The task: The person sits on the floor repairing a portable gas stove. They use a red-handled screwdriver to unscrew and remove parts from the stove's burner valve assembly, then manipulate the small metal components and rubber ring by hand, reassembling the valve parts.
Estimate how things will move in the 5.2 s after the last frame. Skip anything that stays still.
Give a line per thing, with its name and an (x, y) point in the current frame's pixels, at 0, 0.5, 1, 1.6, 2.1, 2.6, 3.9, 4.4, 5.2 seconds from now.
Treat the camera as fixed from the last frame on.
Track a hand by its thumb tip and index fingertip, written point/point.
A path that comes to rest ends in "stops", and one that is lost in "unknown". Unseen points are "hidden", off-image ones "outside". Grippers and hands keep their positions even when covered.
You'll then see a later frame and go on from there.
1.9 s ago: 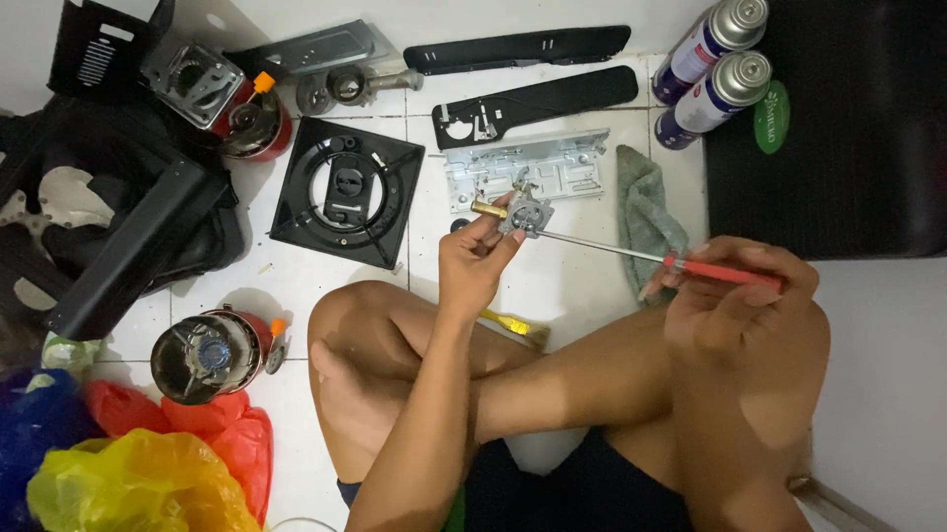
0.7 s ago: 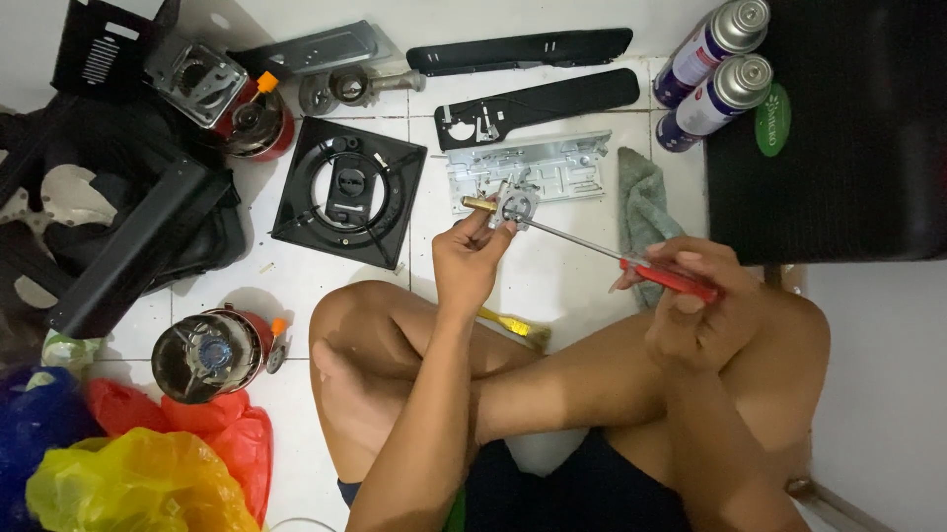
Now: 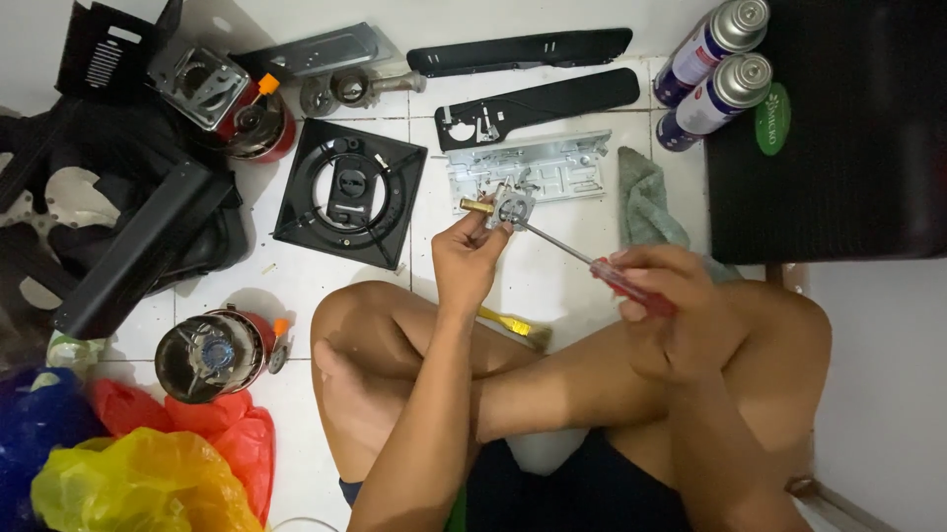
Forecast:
red-handled screwdriver: (596, 266) (584, 254) (590, 267) (596, 278) (592, 280) (570, 277) (556, 255) (557, 265) (547, 257)
metal valve assembly with brass stem: (507, 207) (507, 206) (508, 209) (507, 213) (508, 213) (494, 204) (466, 191) stops
left hand: (504, 232)/(490, 202) (501, 230)/(488, 206) (504, 230)/(492, 200) (505, 233)/(496, 201) (506, 232)/(497, 199) (493, 222)/(479, 194) (473, 212)/(448, 185) stops
right hand: (623, 300)/(634, 274) (613, 285)/(651, 252) (625, 309)/(647, 286) (627, 319)/(636, 307) (614, 326)/(621, 308) (575, 320)/(605, 302) (574, 271)/(572, 251) (563, 282)/(561, 259) (563, 275)/(574, 268)

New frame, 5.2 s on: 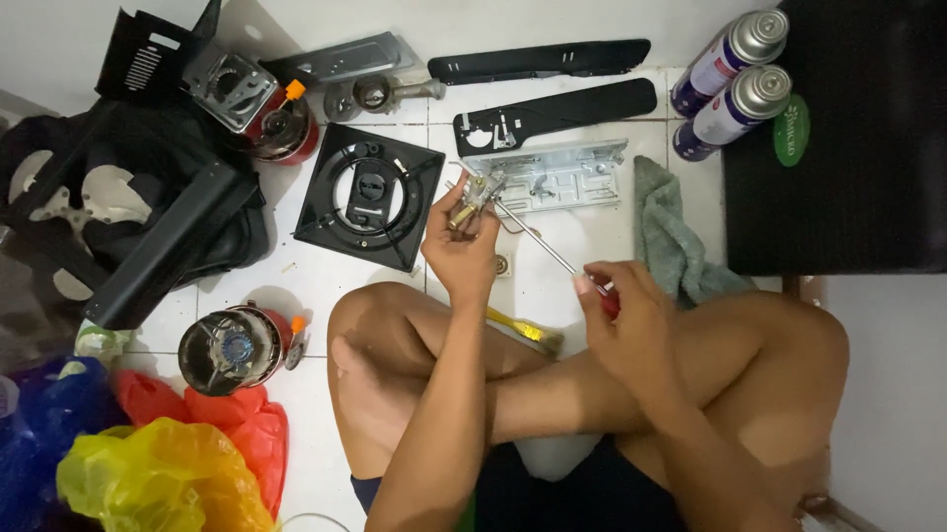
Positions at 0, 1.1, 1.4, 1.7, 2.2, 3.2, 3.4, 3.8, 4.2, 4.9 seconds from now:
right hand: (577, 280)/(587, 274) (578, 279)/(576, 286) (562, 287)/(581, 278) (566, 284)/(577, 281) (570, 282)/(582, 267) (583, 273)/(560, 294) (561, 294)/(573, 284) (584, 268)/(560, 289) (588, 265)/(569, 295) (556, 291)/(574, 281)

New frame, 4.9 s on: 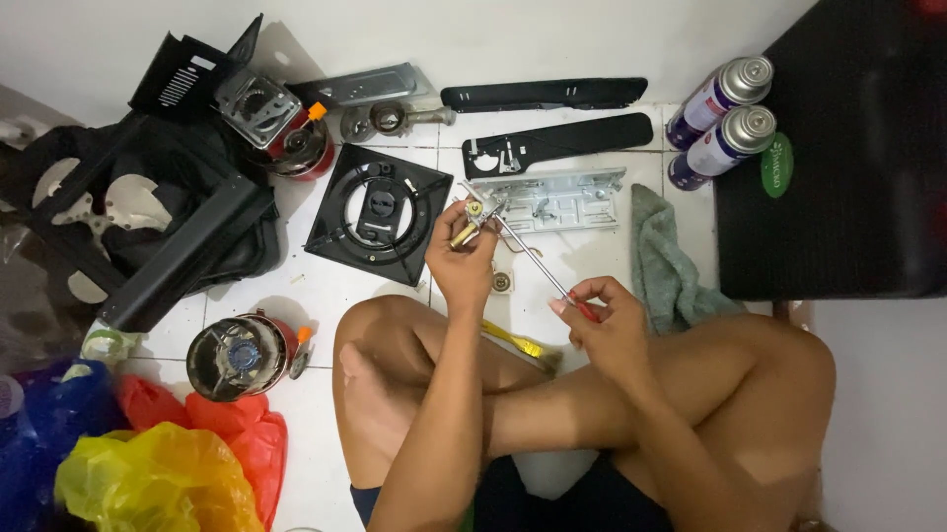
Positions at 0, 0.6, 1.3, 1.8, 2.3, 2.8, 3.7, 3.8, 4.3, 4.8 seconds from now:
red-handled screwdriver: (550, 275) (556, 273) (594, 265) (624, 261) (641, 257) (632, 260) (629, 263) (632, 259) (604, 253) (548, 292)
metal valve assembly with brass stem: (479, 214) (483, 213) (488, 220) (573, 294) (576, 277) (567, 283) (566, 286) (565, 286) (538, 264) (482, 237)
left hand: (488, 229)/(469, 204) (493, 224)/(470, 202) (485, 234)/(487, 211) (564, 315)/(577, 277) (555, 265)/(577, 253) (543, 257)/(573, 259) (550, 261)/(576, 266) (552, 258)/(581, 263) (517, 240)/(532, 243) (460, 213)/(470, 220)
right hand: (559, 307)/(576, 298) (572, 294)/(581, 291) (600, 283)/(596, 280) (609, 267)/(596, 265) (591, 290)/(596, 294) (585, 299)/(592, 311) (587, 304)/(593, 315) (583, 306)/(589, 313) (611, 279)/(621, 262) (557, 311)/(556, 297)

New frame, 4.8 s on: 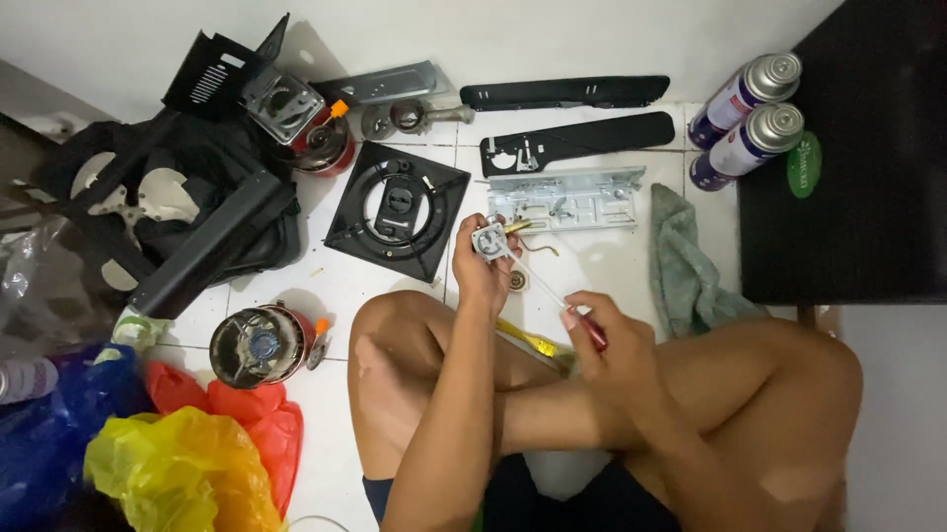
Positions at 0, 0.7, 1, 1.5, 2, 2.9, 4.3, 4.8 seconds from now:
red-handled screwdriver: (556, 299) (539, 303) (538, 303) (537, 303) (540, 303) (519, 315) (535, 318) (529, 320)
left hand: (470, 217)/(480, 224) (471, 230)/(471, 219) (471, 232)/(471, 219) (466, 233)/(469, 217) (471, 232)/(474, 214) (478, 236)/(479, 216) (480, 232)/(483, 213) (476, 222)/(482, 224)
right hand: (565, 318)/(565, 304) (558, 324)/(552, 313) (556, 325)/(550, 314) (559, 327)/(549, 314) (561, 325)/(555, 316) (542, 325)/(523, 354) (550, 334)/(531, 345) (544, 333)/(524, 344)

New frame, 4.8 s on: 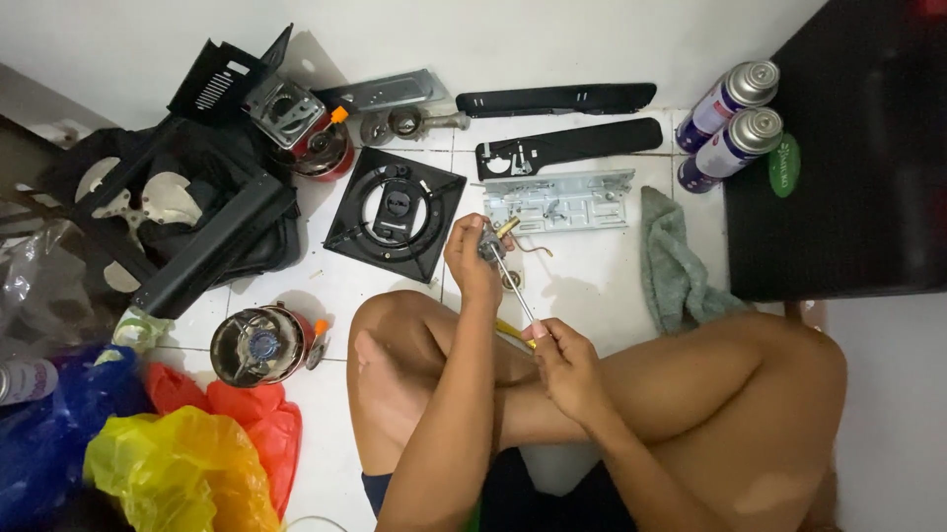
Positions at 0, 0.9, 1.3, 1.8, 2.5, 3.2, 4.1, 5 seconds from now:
red-handled screwdriver: (528, 313) (527, 301) (525, 303) (587, 313) (633, 302) (648, 310) stops
metal valve assembly with brass stem: (493, 242) (501, 241) (500, 239) (490, 247) (492, 261) (488, 245) (496, 235) (562, 264)
black rubber ring: hidden hidden hidden hidden hidden hidden (524, 231) (601, 251)
left hand: (476, 220)/(482, 222) (498, 226)/(501, 225) (497, 224)/(500, 222) (481, 230)/(484, 219) (475, 239)/(488, 231) (474, 234)/(475, 228) (481, 232)/(481, 224) (551, 273)/(551, 247)
right hand: (543, 327)/(523, 339) (541, 327)/(537, 342) (543, 321)/(522, 338) (596, 311)/(592, 318) (640, 308)/(643, 307) (507, 260)/(511, 248) (517, 258)/(522, 226) (592, 255)/(605, 243)

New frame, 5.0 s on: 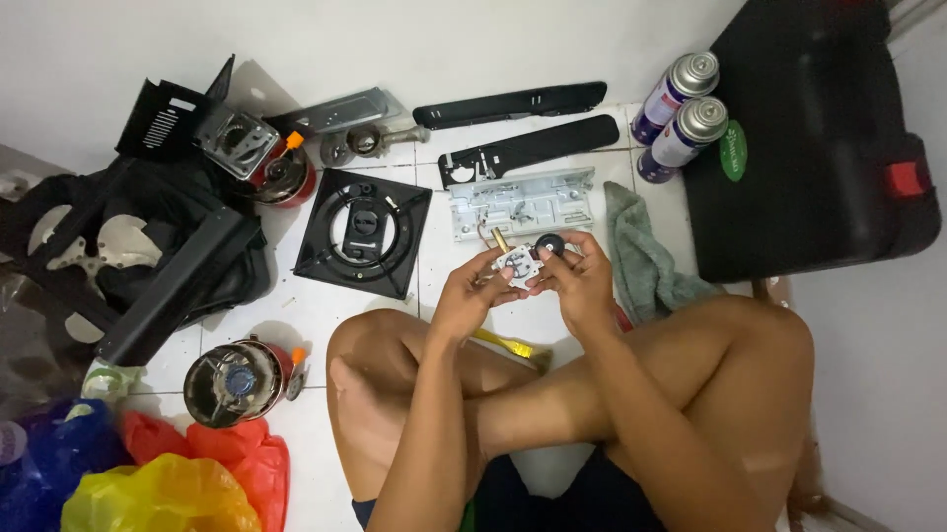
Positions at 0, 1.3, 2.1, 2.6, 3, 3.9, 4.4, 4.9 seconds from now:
metal valve assembly with brass stem: (516, 263) (515, 253) (502, 255) (500, 260) (495, 258) (491, 253) (491, 251) (505, 243)
black rubber ring: (549, 247) (534, 245) (513, 246) (508, 247) (508, 245) (507, 242) (507, 241) (517, 234)
left hand: (507, 273)/(505, 248) (510, 268)/(500, 253) (502, 267)/(488, 257) (496, 268)/(490, 258) (494, 269)/(489, 256) (499, 262)/(483, 250) (501, 262)/(483, 247) (509, 255)/(493, 241)
right hand: (544, 251)/(556, 238) (541, 253)/(538, 242) (517, 261)/(514, 245) (517, 260)/(509, 249) (516, 259)/(510, 253) (520, 251)/(509, 248) (518, 251)/(512, 247) (530, 240)/(523, 239)

